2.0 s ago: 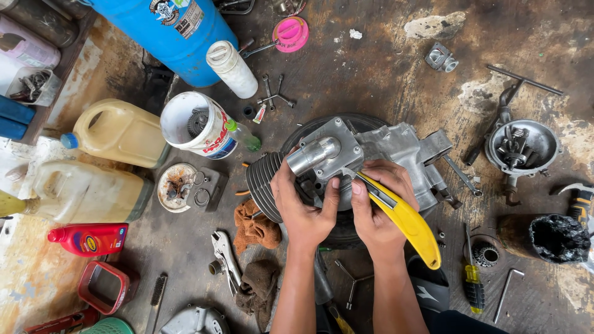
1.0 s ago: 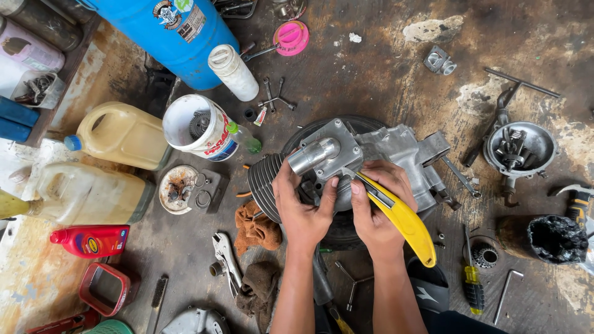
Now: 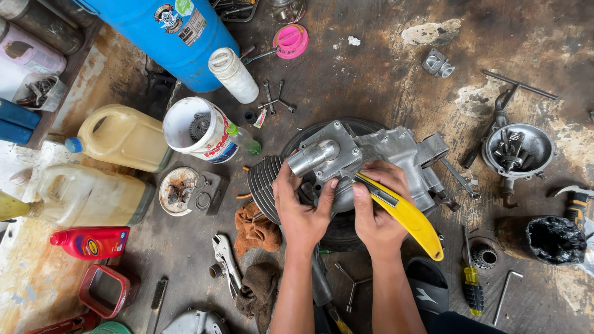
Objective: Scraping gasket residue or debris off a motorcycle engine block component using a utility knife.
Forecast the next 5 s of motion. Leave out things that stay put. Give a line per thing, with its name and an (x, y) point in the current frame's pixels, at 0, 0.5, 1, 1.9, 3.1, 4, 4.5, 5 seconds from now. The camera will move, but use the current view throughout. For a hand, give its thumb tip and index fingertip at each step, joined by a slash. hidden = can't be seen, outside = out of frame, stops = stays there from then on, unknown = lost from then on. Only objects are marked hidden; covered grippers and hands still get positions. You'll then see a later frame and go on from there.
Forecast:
yellow utility knife: (406, 214) (395, 218) (393, 219) (400, 214) (398, 212) (423, 203) (399, 213) (390, 217)
left hand: (334, 183)/(294, 156) (336, 184)/(297, 158) (334, 184)/(296, 157) (324, 187)/(305, 163) (328, 184)/(306, 160) (328, 182)/(316, 182) (319, 184)/(314, 180) (322, 182)/(317, 178)
right hand: (352, 181)/(360, 175) (344, 183)/(357, 178) (340, 184)/(351, 179) (352, 187)/(359, 180) (342, 187)/(352, 178) (385, 182)/(379, 174) (348, 190)/(355, 179) (340, 189)/(349, 178)

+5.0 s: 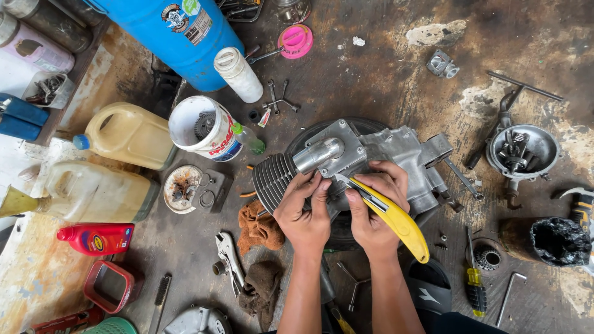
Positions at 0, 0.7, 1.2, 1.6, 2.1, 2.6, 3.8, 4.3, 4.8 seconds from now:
yellow utility knife: (394, 216) (396, 214) (396, 211) (426, 204) (425, 201) (426, 199) (428, 195) stops
left hand: (326, 181)/(321, 176) (323, 184)/(322, 175) (319, 185)/(320, 173) (315, 186)/(321, 175) (330, 181)/(323, 180) (338, 208)/(334, 225) (343, 216)/(342, 209) (333, 212)/(323, 227) (346, 216)/(338, 194)
right hand: (345, 188)/(354, 177) (342, 188)/(351, 176) (338, 190)/(348, 177) (383, 189)/(379, 181) (388, 188)/(384, 177) (390, 182)/(384, 171) (395, 176)/(388, 167) stops

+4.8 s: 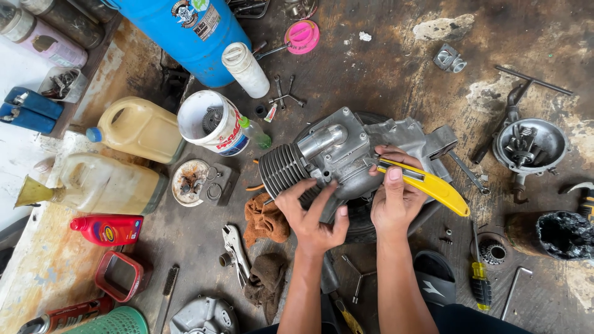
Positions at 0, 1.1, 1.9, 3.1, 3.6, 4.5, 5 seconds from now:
yellow utility knife: (428, 185) (412, 191) (408, 187) (426, 188) (428, 181) (394, 190) (409, 188)
left hand: (347, 207)/(339, 186) (338, 167)/(291, 133) (338, 164)/(298, 126) (292, 185)/(279, 162) (347, 201)/(336, 189) (331, 164)/(319, 152) (343, 162)/(317, 152)
right hand: (393, 167)/(388, 158) (368, 166)/(372, 161) (360, 164)/(368, 155) (394, 162)/(396, 154) (394, 160)/(397, 151) (345, 166)/(355, 159) (364, 164)/(369, 158)

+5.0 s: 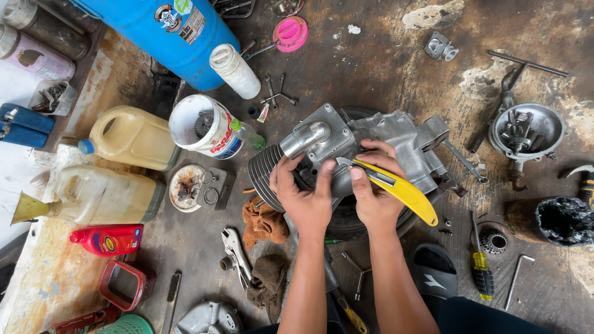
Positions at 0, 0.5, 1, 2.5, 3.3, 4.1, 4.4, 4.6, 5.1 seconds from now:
yellow utility knife: (400, 188) (411, 185) (415, 184) (422, 168) (407, 145) (405, 151) stops
left hand: (332, 164)/(306, 155) (336, 199)/(344, 212) (324, 161)/(311, 156) (355, 139)/(309, 136) (316, 154)/(297, 126) (317, 142)/(297, 128) stops
right hand: (353, 165)/(358, 159) (369, 162)/(372, 155) (380, 162)/(384, 152) (393, 142)/(391, 134) (369, 130)/(368, 126) (365, 135)/(363, 131) stops

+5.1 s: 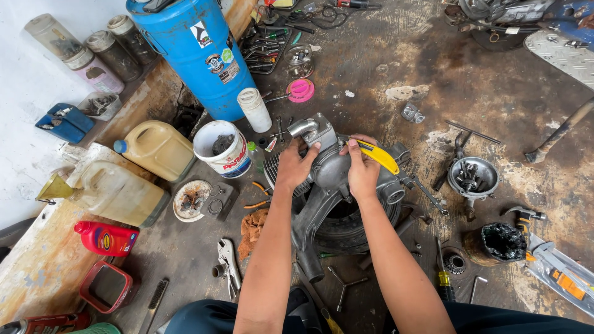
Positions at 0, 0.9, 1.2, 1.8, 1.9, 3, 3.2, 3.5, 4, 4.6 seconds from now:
yellow utility knife: (379, 155) (380, 156) (382, 158) (382, 158) (382, 159) (385, 160) (385, 162) (367, 168) (352, 168) (349, 170)
left hand: (317, 143)/(302, 137) (318, 143)/(302, 136) (317, 150)/(303, 137) (316, 151)/(306, 138) (316, 150)/(305, 137) (313, 156)/(308, 137) (316, 154)/(310, 139) (309, 139)/(308, 136) (306, 135)/(315, 141) (308, 136)/(316, 143)
right hand: (353, 140)/(352, 137) (353, 142)/(352, 138) (354, 143)/(354, 139) (355, 143)/(355, 140) (355, 143)/(354, 140) (358, 144)/(356, 141) (357, 145)/(357, 142) (337, 149)/(345, 143) (329, 144)/(339, 143) (328, 145)/(336, 144)

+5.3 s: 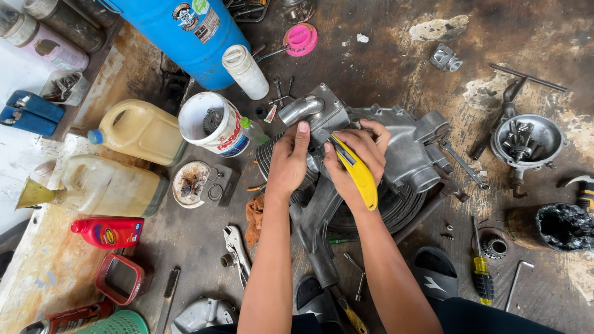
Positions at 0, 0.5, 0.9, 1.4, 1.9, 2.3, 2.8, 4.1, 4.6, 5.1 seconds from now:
yellow utility knife: (357, 171) (364, 170) (391, 170) (406, 173) (427, 178) (433, 190) (413, 212) (390, 275) stops
silver motorcycle engine block: (344, 152) (345, 154) (344, 152) (346, 153) (347, 159) (340, 162) (338, 160) (330, 157) (339, 159) (345, 155)
left hand: (299, 124)/(313, 128) (299, 125)/(314, 131) (329, 130)/(307, 130) (322, 145)/(311, 131) (341, 142)/(313, 162) (342, 152)/(310, 154) (318, 132)/(308, 128) (266, 159)/(268, 152) (277, 138)/(277, 125) (267, 136)/(267, 122)
right hand: (327, 140)/(333, 136) (331, 137)/(341, 134) (368, 138)/(376, 135) (385, 137)/(389, 134) (402, 138)/(402, 134) (421, 144)/(422, 133) (403, 165)/(405, 154) (432, 217)/(436, 214) (426, 174)/(426, 170) (331, 184)/(333, 177)

